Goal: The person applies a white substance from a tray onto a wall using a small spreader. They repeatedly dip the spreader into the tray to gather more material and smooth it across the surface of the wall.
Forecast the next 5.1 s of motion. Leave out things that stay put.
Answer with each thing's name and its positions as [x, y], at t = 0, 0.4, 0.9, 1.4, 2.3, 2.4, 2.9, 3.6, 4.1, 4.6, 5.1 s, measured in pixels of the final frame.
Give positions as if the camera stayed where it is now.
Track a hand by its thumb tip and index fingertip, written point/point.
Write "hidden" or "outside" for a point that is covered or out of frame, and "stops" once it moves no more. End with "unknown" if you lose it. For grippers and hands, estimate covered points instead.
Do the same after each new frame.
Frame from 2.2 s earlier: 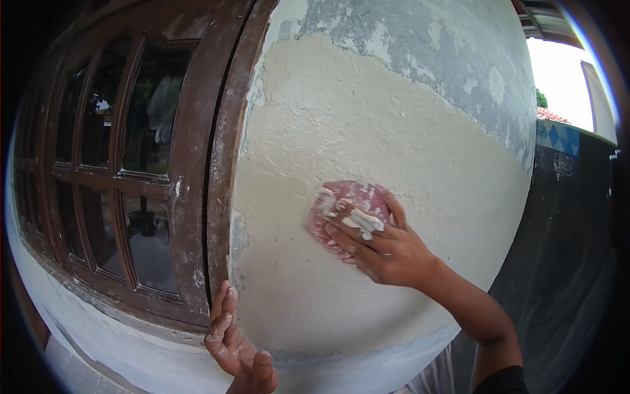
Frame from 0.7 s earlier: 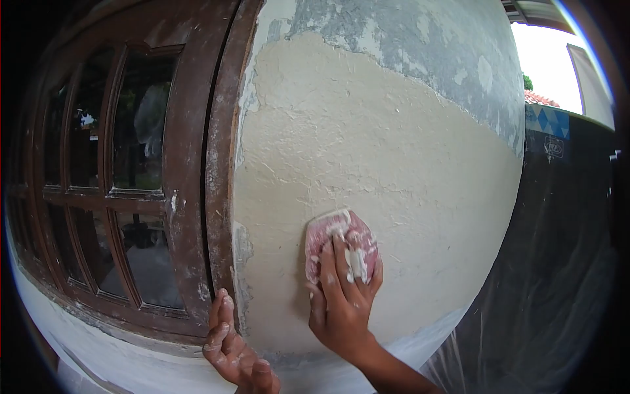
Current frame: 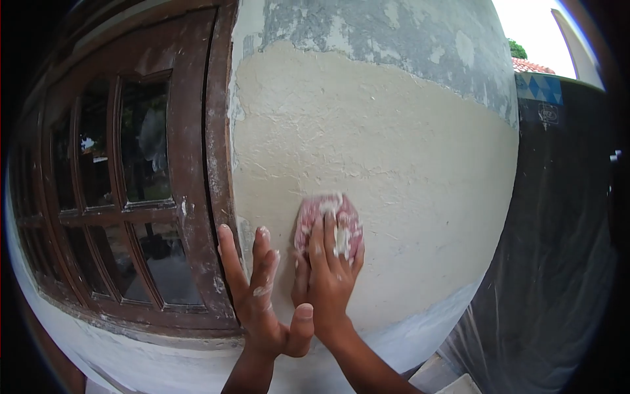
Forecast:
pink plastic spreader: [328, 230] [319, 240] [317, 204] [318, 240] [343, 236] [354, 229] [337, 213] [313, 234] [317, 230] [359, 294] [466, 362]
left hand: [305, 304]/[263, 246] [285, 280]/[257, 206] [253, 277]/[226, 194] [252, 271]/[220, 193] [268, 276]/[233, 199] [267, 276]/[234, 199] [272, 272]/[236, 197] [274, 274]/[240, 199] unknown
right hand: [300, 250]/[317, 218] [293, 254]/[314, 225] [282, 236]/[312, 203] [289, 259]/[310, 229] [322, 254]/[337, 225] [326, 252]/[342, 223] [310, 246]/[325, 215] [290, 263]/[301, 234] [289, 266]/[298, 239] [332, 321]/[342, 300] [438, 377]/[460, 361]

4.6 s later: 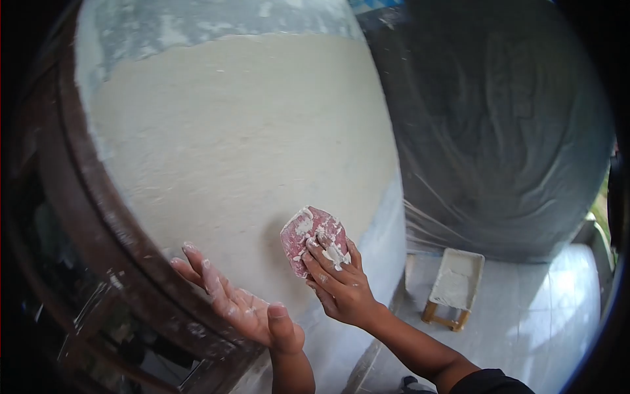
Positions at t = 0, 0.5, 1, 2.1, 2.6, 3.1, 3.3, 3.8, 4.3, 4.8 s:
pink plastic spreader: [314, 242] [444, 233] [478, 268] [438, 291] [434, 291] [448, 306] [453, 314] [454, 276] [407, 182] [407, 168]
left hand: [281, 306]/[200, 256] [415, 247]/[399, 212] [436, 275]/[433, 252] [429, 291]/[429, 278] [435, 285]/[430, 275] [429, 287]/[430, 273] [429, 285]/[429, 269] [435, 258]/[430, 240] [388, 189]/[373, 167] [399, 201]/[379, 174]
right hand: [312, 282]/[305, 257] [433, 259]/[438, 235] [469, 280]/[476, 266] [430, 300]/[432, 289] [427, 300]/[429, 289] [442, 315]/[441, 303] [446, 318]/[447, 307] [466, 273]/[455, 273] [439, 183]/[413, 178] [434, 165]/[398, 160]

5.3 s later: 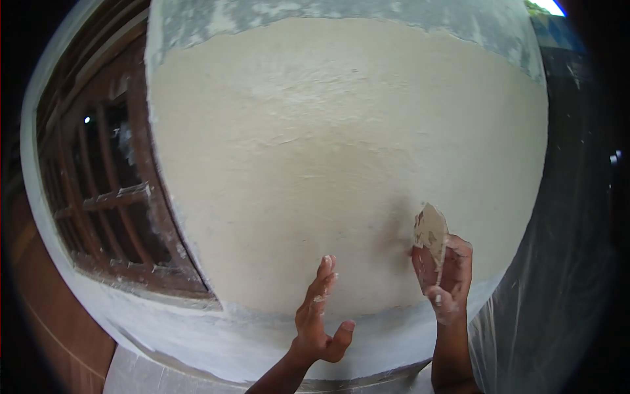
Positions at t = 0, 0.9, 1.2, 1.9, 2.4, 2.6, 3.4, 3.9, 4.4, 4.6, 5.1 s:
pink plastic spreader: [430, 246] [296, 226] [263, 195] [285, 185] [262, 178] [290, 190] [270, 169] [284, 193] [290, 194] [290, 193] [258, 180]
left hand: [351, 323]/[332, 274] [240, 289]/[226, 238] [213, 270]/[198, 222] [191, 255]/[178, 208] [193, 251]/[179, 201] [195, 254]/[177, 204] [197, 249]/[180, 196] [186, 251]/[171, 202] [197, 242]/[179, 190] unknown
right hand: [432, 292]/[443, 239] [278, 258]/[268, 213] [273, 235]/[238, 199] [295, 226]/[253, 190] [278, 221]/[245, 179] [287, 226]/[260, 182] [272, 215]/[254, 168] [279, 226]/[258, 187] [289, 230]/[266, 193] [289, 229]/[267, 192] [269, 222]/[237, 184]

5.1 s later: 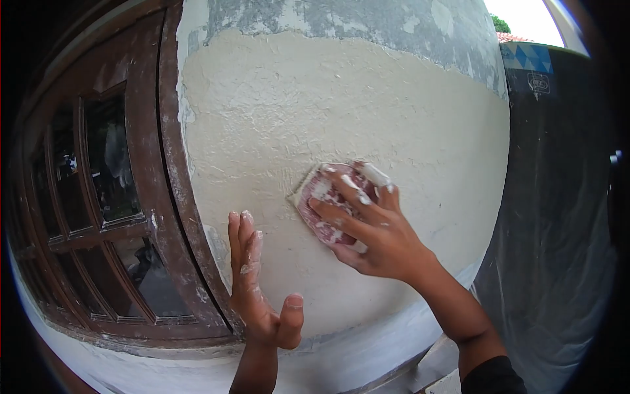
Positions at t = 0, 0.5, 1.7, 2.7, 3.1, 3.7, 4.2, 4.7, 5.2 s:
pink plastic spreader: [336, 203] [364, 215] [356, 203] [367, 211] [355, 207] [365, 211] [333, 207] [371, 211] [337, 209]
left hand: [296, 293]/[254, 231] [289, 302]/[246, 240] [296, 317]/[248, 248] [286, 320]/[237, 255] [300, 312]/[256, 246] [310, 300]/[264, 230] [322, 278]/[271, 205] [316, 277]/[263, 209] [311, 273]/[253, 213]
right hand: [343, 246]/[320, 210] [357, 250]/[338, 220] [354, 242]/[330, 215] [356, 252]/[337, 221] [359, 246]/[337, 217] [352, 248]/[334, 219] [342, 248]/[319, 219] [358, 246]/[341, 222] [348, 249]/[328, 222]

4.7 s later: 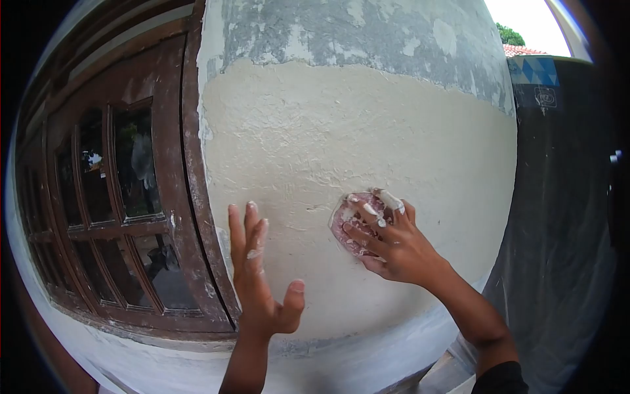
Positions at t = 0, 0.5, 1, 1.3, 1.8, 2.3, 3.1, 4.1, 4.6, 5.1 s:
pink plastic spreader: [365, 225] [334, 221] [358, 212] [358, 214] [344, 224] [339, 223] [359, 222] [332, 229] [329, 223] [366, 234]
left hand: [304, 275]/[264, 215] [301, 272]/[256, 219] [294, 267]/[247, 215] [298, 267]/[251, 216] [279, 276]/[230, 225] [297, 278]/[246, 225] [277, 283]/[221, 229] [273, 284]/[216, 234] [284, 279]/[223, 227] [293, 278]/[236, 226]
right hand: [353, 256]/[337, 232] [342, 258]/[323, 232] [350, 245]/[331, 222] [352, 247]/[335, 220] [346, 259]/[328, 233] [347, 257]/[324, 236] [353, 255]/[336, 225] [322, 263]/[309, 232] [335, 262]/[318, 234] [350, 261]/[340, 230]

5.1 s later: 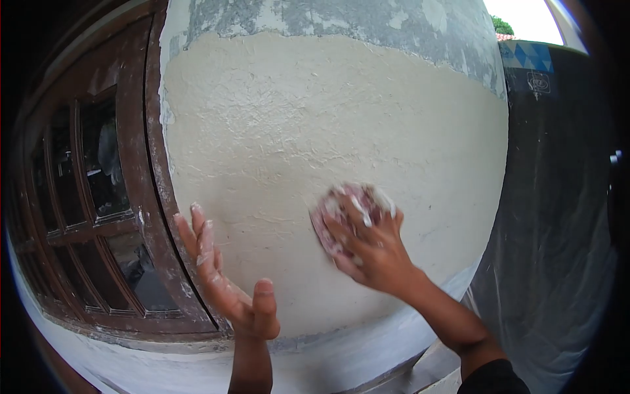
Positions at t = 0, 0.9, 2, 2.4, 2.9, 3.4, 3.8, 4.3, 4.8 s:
pink plastic spreader: [351, 223] [303, 206] [249, 265] [277, 279] [474, 305] [463, 330] [429, 382] [414, 387] [404, 390]
left hand: [266, 279]/[199, 220] [230, 290]/[168, 232] [184, 308]/[145, 251] [215, 323]/[170, 267] [442, 331]/[433, 289] [427, 320]/[435, 299] [406, 365]/[419, 352] [401, 377]/[412, 368] [406, 372]/[413, 363]
right hand: [335, 253]/[321, 218] [280, 250]/[277, 204] [231, 292]/[225, 252] [260, 314]/[252, 278] [447, 336]/[467, 294] [442, 339]/[466, 320] [416, 382]/[433, 377] [407, 381]/[419, 383] [401, 383]/[411, 382]

